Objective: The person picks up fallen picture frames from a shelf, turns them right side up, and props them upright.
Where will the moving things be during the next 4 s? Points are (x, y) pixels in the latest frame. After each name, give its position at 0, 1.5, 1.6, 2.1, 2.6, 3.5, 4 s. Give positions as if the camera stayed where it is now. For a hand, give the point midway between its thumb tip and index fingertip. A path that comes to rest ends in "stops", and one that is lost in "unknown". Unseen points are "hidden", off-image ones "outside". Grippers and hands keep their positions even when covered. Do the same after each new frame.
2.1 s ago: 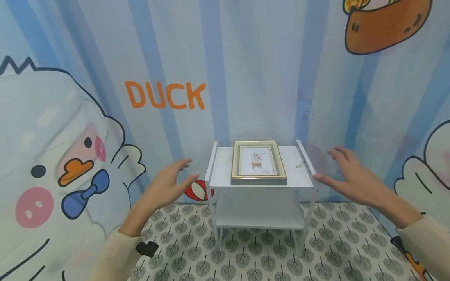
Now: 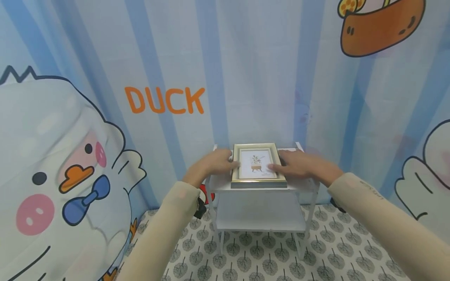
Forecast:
gold picture frame with plant print: (257, 164) (257, 153) (257, 151) (258, 146) stops
left hand: (234, 162) (233, 152) (234, 152) (235, 141) (233, 140) (231, 144) (233, 148)
right hand: (267, 157) (268, 152) (269, 149) (274, 139) (277, 135) (278, 134) (274, 127)

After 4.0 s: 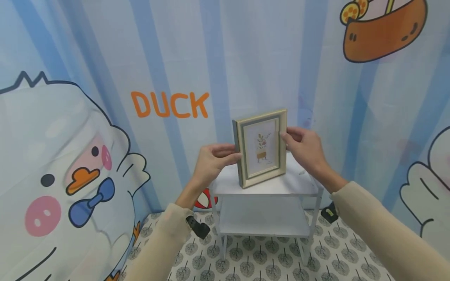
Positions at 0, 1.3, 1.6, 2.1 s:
gold picture frame with plant print: (261, 148) (268, 150) (271, 149) (275, 149)
left hand: (237, 151) (266, 157) (272, 156) (274, 156)
right hand: (277, 131) (272, 119) (270, 120) (274, 106)

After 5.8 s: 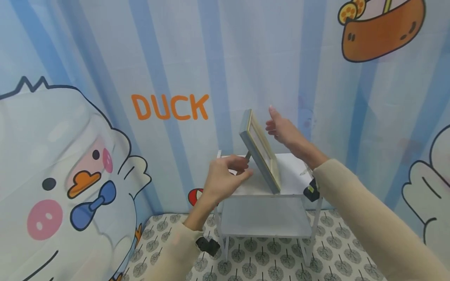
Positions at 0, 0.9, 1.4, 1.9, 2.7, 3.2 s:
left hand: (249, 165) (259, 165) (246, 160) (239, 155) (235, 151) (235, 150)
right hand: (262, 119) (259, 137) (268, 136) (277, 139) (281, 146) (280, 147)

